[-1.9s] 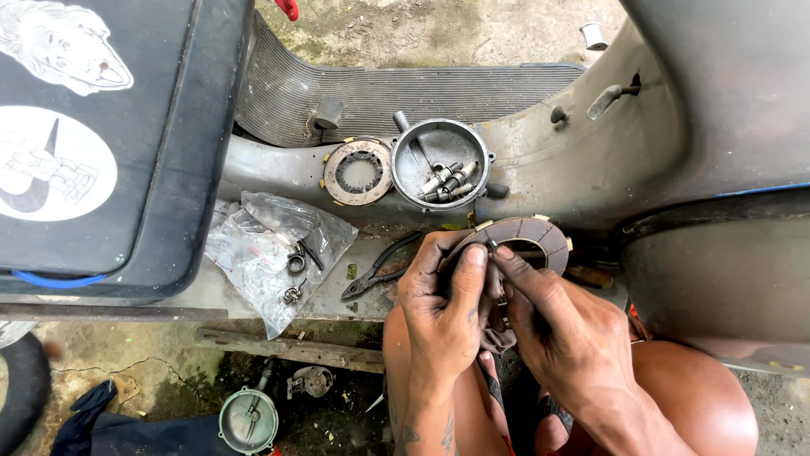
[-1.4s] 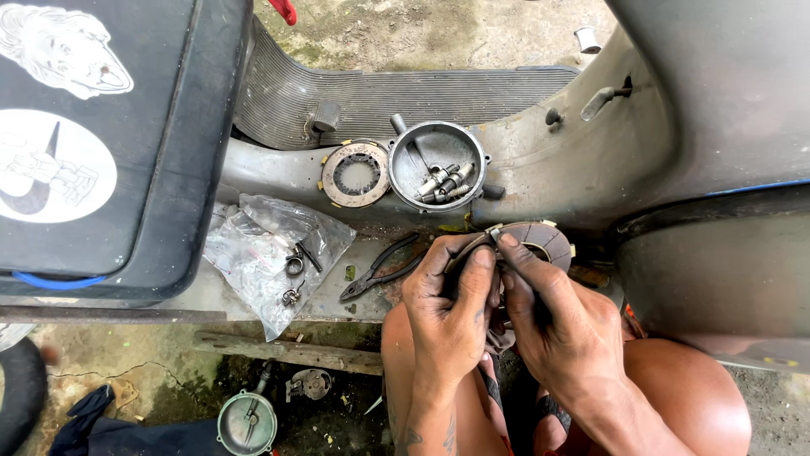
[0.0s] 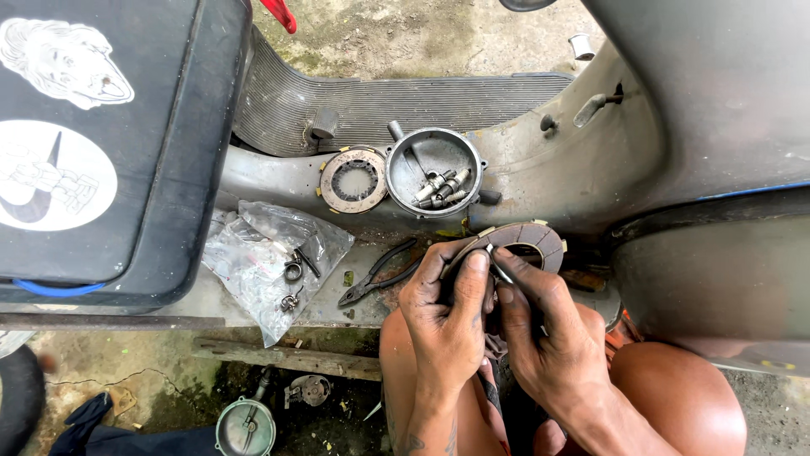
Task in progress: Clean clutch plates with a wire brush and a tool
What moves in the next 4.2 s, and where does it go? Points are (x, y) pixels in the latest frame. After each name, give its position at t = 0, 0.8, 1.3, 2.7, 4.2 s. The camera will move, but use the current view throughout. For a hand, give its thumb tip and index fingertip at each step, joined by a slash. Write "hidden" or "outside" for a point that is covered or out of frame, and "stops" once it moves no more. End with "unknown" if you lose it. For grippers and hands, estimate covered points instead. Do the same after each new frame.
brown clutch friction plate: (504, 266) (498, 269) (501, 271) (496, 271) (481, 260)
flathead screwdriver with black handle: (518, 289) (567, 270) (563, 264) (511, 281) (529, 277)
left hand: (474, 256)/(486, 250) (461, 268)/(466, 246) (505, 272)/(528, 254) (460, 249)/(482, 252) (442, 247)/(453, 239)
right hand: (511, 290)/(509, 254) (561, 269)/(570, 217) (553, 266)/(559, 233) (501, 284)/(497, 245) (511, 287)/(532, 241)

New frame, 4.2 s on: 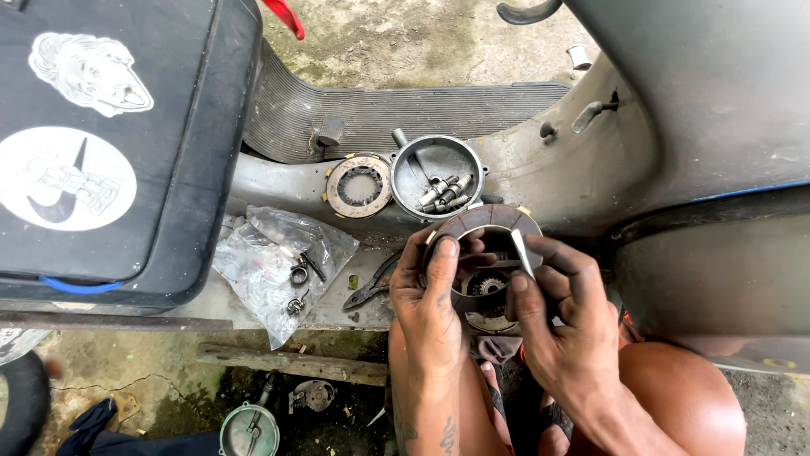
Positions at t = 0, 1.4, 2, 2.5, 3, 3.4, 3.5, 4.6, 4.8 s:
brown clutch friction plate: (483, 258) (514, 261) (488, 255) (506, 266) (505, 264) (504, 269) (506, 269) (499, 265) (497, 265)
flathead screwdriver with black handle: (530, 275) (526, 279) (573, 261) (580, 258) (523, 284) (521, 280) (524, 276) (520, 288) (516, 289)
left hand: (446, 246)/(457, 239) (480, 250)/(490, 237) (439, 247)/(450, 223) (476, 252)/(496, 255) (467, 249)/(485, 266) (473, 251)/(491, 262) (473, 251)/(494, 258) (466, 249)/(481, 272) (464, 250)/(480, 272)
right hand: (513, 284)/(532, 240) (516, 281)/(518, 253) (556, 260)/(568, 217) (555, 257)/(569, 226) (517, 288)/(516, 250) (514, 282)/(507, 249) (515, 277)/(508, 244) (512, 291)/(505, 254) (507, 295)/(506, 253)

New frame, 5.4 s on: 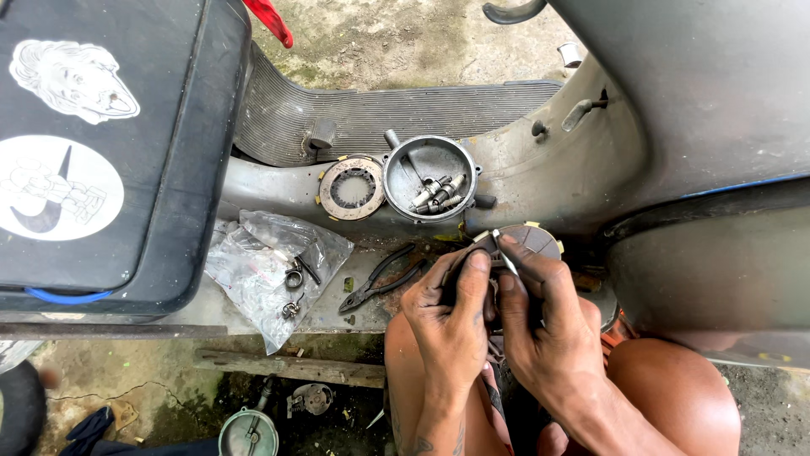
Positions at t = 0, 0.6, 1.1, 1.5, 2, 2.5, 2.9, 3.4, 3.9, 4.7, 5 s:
brown clutch friction plate: (505, 270) (510, 272) (489, 262) (485, 271) (492, 270) (491, 274) (488, 269) (492, 269) (502, 267) (481, 263) (487, 263)
flathead screwdriver with black handle: (520, 279) (527, 274) (563, 261) (557, 269) (511, 291) (508, 284) (505, 297) (510, 291) (517, 282) (569, 268) (568, 265)
left hand: (474, 255)/(493, 256) (481, 257)/(497, 257) (437, 259)/(457, 251) (463, 252)/(475, 262) (463, 253)/(475, 265) (462, 255)/(475, 259) (461, 253)/(473, 263) (462, 255)/(474, 265) (476, 256)/(487, 254) (449, 251)/(463, 253) (436, 263)/(453, 258)
right hand: (510, 284)/(510, 243) (517, 278)/(519, 240) (540, 258)/(548, 241) (536, 270)/(557, 224) (505, 292)/(497, 259) (506, 284)/(492, 256) (494, 297)/(491, 261) (500, 298)/(499, 261) (507, 286)/(506, 254) (549, 267)/(562, 230) (544, 255)/(540, 264)

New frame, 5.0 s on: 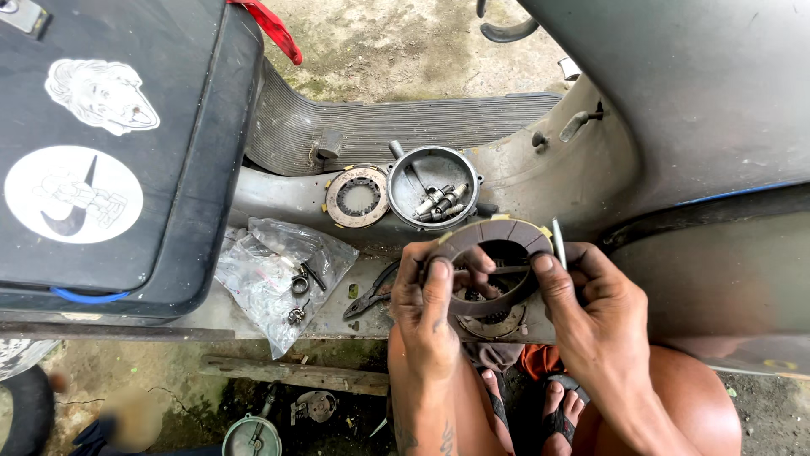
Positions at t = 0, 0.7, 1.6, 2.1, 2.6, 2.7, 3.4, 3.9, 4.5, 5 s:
brown clutch friction plate: (487, 266) (489, 274) (496, 279) (491, 264) (508, 275) (500, 274) (492, 265) (495, 276) stops
flathead screwdriver with black handle: (566, 269) (509, 296) (510, 293) (510, 296) (519, 288) (513, 293) (575, 269) (570, 266) (510, 292) (512, 289)
left hand: (438, 265)/(455, 260) (453, 259)/(469, 271) (462, 260)/(473, 277) (454, 256)/(471, 260) (475, 261)/(491, 265) (469, 260)/(484, 262) (447, 260)/(467, 267) (458, 259)/(471, 262) (456, 253)/(477, 270) (463, 254)/(480, 269)
right hand: (543, 259)/(539, 268) (504, 301)/(507, 261) (512, 290)/(493, 264) (500, 302)/(495, 266) (508, 291)/(505, 256) (505, 295)/(500, 259) (560, 272)/(572, 230) (547, 259)/(545, 250) (502, 297)/(499, 261) (507, 292)/(497, 259)

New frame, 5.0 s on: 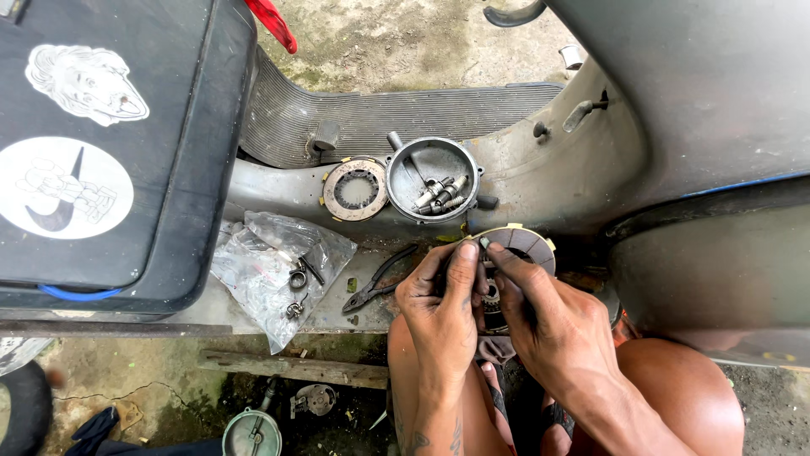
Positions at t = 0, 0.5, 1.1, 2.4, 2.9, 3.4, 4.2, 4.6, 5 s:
flathead screwdriver with black handle: (514, 284) (510, 291) (512, 289) (575, 260) (518, 289) (520, 289) (522, 285) (518, 289) (512, 296)
left hand: (464, 248)/(481, 263) (458, 246)/(473, 276) (466, 250)/(483, 258) (458, 252)/(475, 251) (464, 252)/(482, 267) (474, 255)/(490, 260) (479, 255)/(495, 263) (476, 253)/(491, 261) (462, 252)/(478, 261)
right hand: (508, 286)/(498, 253) (497, 296)/(495, 257) (502, 292)/(499, 254) (556, 249)/(549, 254) (508, 296)/(510, 256) (512, 291)/(510, 255) (517, 284)/(509, 252) (518, 288)/(505, 255) (503, 294)/(495, 258)

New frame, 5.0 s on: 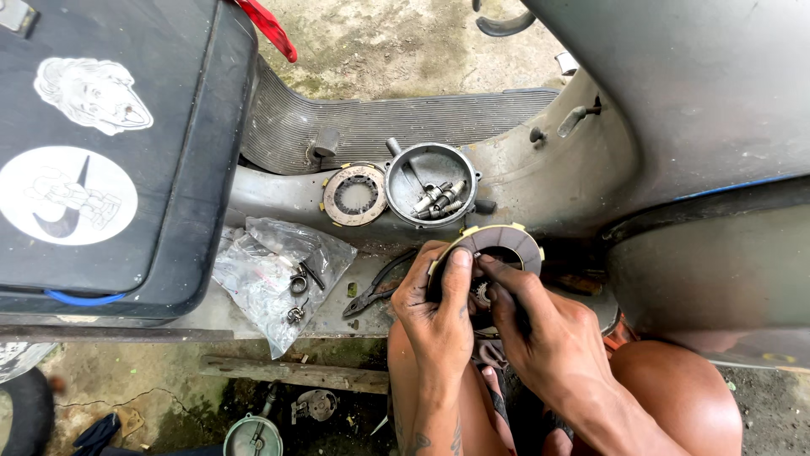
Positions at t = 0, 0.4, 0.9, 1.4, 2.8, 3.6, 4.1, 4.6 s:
brown clutch friction plate: (486, 272) (494, 271) (507, 272) (480, 270) (485, 280) (505, 275) (510, 278) (493, 273)
flathead screwdriver with black handle: (508, 296) (514, 291) (525, 285) (546, 289) (562, 288) (525, 294) (528, 295) (520, 303)
left hand: (457, 253)/(473, 262) (467, 256)/(484, 262) (481, 256)/(497, 267) (445, 250)/(469, 266) (451, 259)/(468, 271) (478, 261)/(491, 269) (481, 260)/(496, 271) (459, 257)/(474, 271)
right hand: (499, 295)/(491, 259) (502, 294)/(498, 256) (513, 286)/(509, 251) (552, 283)/(528, 239) (553, 280)/(562, 264) (514, 288)/(514, 264) (515, 284)/(513, 264) (504, 296)/(505, 276)

